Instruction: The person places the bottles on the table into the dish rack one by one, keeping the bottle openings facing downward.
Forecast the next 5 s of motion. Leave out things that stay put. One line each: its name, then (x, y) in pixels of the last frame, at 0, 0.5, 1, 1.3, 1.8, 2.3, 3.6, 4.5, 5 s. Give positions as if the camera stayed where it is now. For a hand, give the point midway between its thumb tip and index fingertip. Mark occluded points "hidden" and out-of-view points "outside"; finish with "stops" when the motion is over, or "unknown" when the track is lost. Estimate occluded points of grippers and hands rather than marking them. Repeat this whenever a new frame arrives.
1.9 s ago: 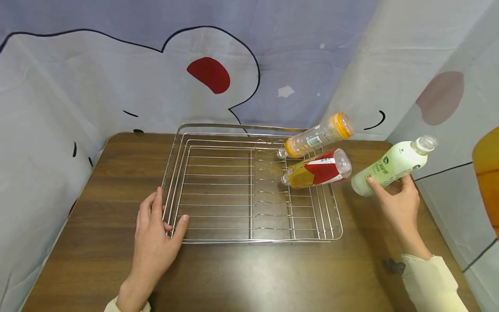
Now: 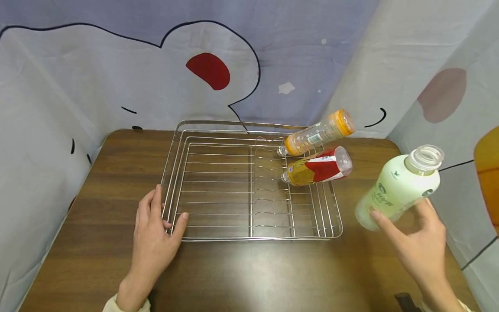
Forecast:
pale green plastic bottle: (398, 190) (385, 191) (377, 198) (369, 198) (358, 198) (354, 199) (344, 202) (338, 202) (334, 201)
right hand: (377, 201) (379, 205) (378, 200) (376, 200) (368, 200) (365, 200) (357, 202) (350, 198) (344, 193)

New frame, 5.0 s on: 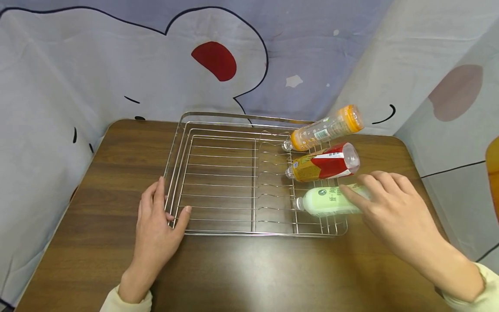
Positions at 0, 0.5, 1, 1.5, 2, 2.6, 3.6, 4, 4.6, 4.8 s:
right hand: (351, 191) (344, 191) (339, 190) (335, 189) (335, 189) (337, 187) (338, 191) (337, 193) (368, 179) (381, 178)

